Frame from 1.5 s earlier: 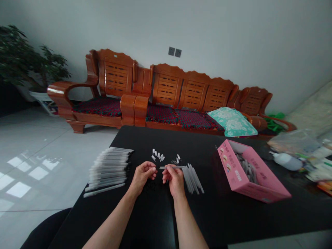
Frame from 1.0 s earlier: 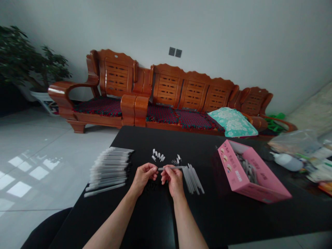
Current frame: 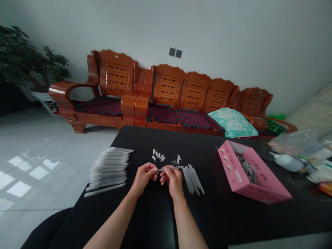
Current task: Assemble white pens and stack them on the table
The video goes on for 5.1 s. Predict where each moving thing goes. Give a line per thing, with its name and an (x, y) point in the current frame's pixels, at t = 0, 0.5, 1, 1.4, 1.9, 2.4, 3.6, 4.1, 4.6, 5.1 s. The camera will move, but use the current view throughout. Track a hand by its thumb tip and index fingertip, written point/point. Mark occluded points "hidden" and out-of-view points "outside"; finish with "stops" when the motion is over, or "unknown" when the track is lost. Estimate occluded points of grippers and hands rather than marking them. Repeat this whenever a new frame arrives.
translucent white pen: (171, 168) (171, 168) (171, 168) (171, 168) (171, 168) (171, 168) (171, 168) (171, 168) (170, 168) (179, 168)
right hand: (167, 168)/(164, 168) (167, 167)/(164, 168) (168, 167)/(165, 168) (168, 167)/(165, 168) (167, 167)/(165, 168) (167, 167)/(165, 168) (167, 167)/(164, 168) (167, 167)/(165, 169) (168, 167)/(165, 169) (178, 165)/(173, 167)

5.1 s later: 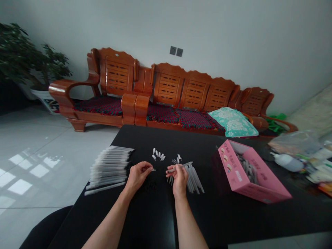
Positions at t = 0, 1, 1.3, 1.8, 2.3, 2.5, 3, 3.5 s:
translucent white pen: (179, 167) (161, 167) (159, 171) (159, 171) (164, 167) (164, 166) (161, 170) (159, 171)
small translucent pen cap: (153, 169) (153, 170) (153, 170) (153, 170) (152, 169) (152, 169) (150, 163) (151, 164)
left hand: (154, 168)/(154, 168) (146, 160)/(148, 159) (147, 161)/(149, 160) (147, 161)/(149, 160) (152, 172)/(152, 168) (152, 168)/(153, 167) (148, 161)/(150, 159) (150, 162)/(153, 160)
right hand: (178, 165)/(173, 166) (164, 169)/(160, 167) (161, 171)/(156, 170) (161, 171)/(156, 170) (166, 168)/(162, 167) (166, 168)/(162, 167) (162, 171)/(159, 169) (161, 172)/(157, 171)

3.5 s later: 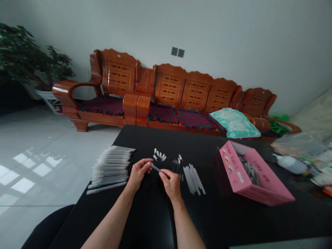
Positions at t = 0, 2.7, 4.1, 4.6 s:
translucent white pen: hidden (187, 174) (188, 165) (190, 166)
right hand: (162, 172)/(158, 172) (189, 178)/(188, 180) (186, 165)/(185, 167) (189, 165)/(189, 165)

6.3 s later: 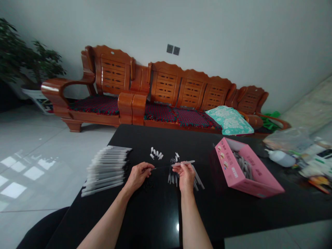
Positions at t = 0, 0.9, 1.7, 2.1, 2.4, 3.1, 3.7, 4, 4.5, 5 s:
translucent white pen: (183, 163) (179, 164) (175, 168) (173, 169) (172, 170) (173, 166) (171, 166) stops
left hand: (151, 168)/(154, 168) (155, 169)/(157, 167) (151, 158)/(154, 154) (151, 178)/(153, 178) (151, 179)/(152, 180) (157, 171)/(156, 170) (158, 171)/(157, 170) (158, 171)/(157, 171) (159, 173)/(157, 171) (157, 169)/(157, 175)
right hand: (182, 164)/(183, 163) (178, 164)/(178, 164) (175, 168)/(174, 167) (173, 168)/(172, 168) (173, 169)/(171, 169) (172, 166)/(172, 166) (169, 166)/(169, 166) stops

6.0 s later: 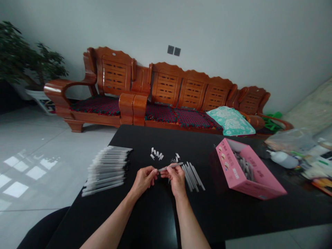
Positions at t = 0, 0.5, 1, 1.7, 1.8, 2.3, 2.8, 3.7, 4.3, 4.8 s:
translucent white pen: (170, 167) (170, 167) (170, 167) (170, 167) (170, 167) (170, 167) (170, 167) (171, 168) (160, 172) (158, 173)
small white pen cap: (153, 157) (153, 157) (153, 157) (153, 157) (153, 157) (153, 157) (153, 157) (153, 160) (147, 163) (149, 166)
left hand: (158, 170)/(157, 176) (159, 171)/(158, 174) (159, 172)/(158, 171) (158, 171)/(157, 173) (158, 171)/(157, 172) (158, 171)/(158, 174) (158, 175)/(160, 175) (153, 163)/(154, 162) (146, 163)/(147, 162) (148, 163)/(150, 159)
right hand: (169, 166)/(170, 166) (169, 167)/(170, 166) (168, 167)/(170, 166) (168, 167)/(169, 166) (168, 167)/(169, 166) (168, 167)/(169, 166) (169, 167)/(170, 167) (170, 167)/(170, 168) (161, 174)/(158, 170) (160, 175)/(156, 171)

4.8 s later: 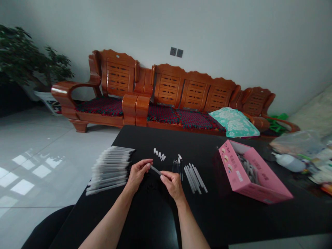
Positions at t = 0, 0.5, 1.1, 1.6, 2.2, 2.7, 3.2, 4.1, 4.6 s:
translucent white pen: (161, 174) (159, 174) (159, 173) (135, 159) (119, 149) (122, 149) stops
translucent white pen barrel: (189, 181) (189, 181) (189, 181) (189, 181) (189, 181) (189, 181) (190, 177) (181, 170) (181, 171)
left hand: (151, 164)/(153, 160) (150, 162)/(153, 161) (152, 163)/(155, 161) (131, 152)/(129, 143) (106, 146)/(102, 146) (108, 150)/(108, 149) (107, 148)/(107, 147) (160, 160)/(163, 158) (163, 164)/(166, 163)
right hand: (162, 176)/(158, 172) (160, 176)/(156, 176) (162, 174)/(158, 180) (165, 172)/(162, 169) (166, 173)/(162, 171) (166, 173)/(162, 171) (183, 171)/(182, 173) (181, 168)/(180, 168) (181, 169)/(181, 170)

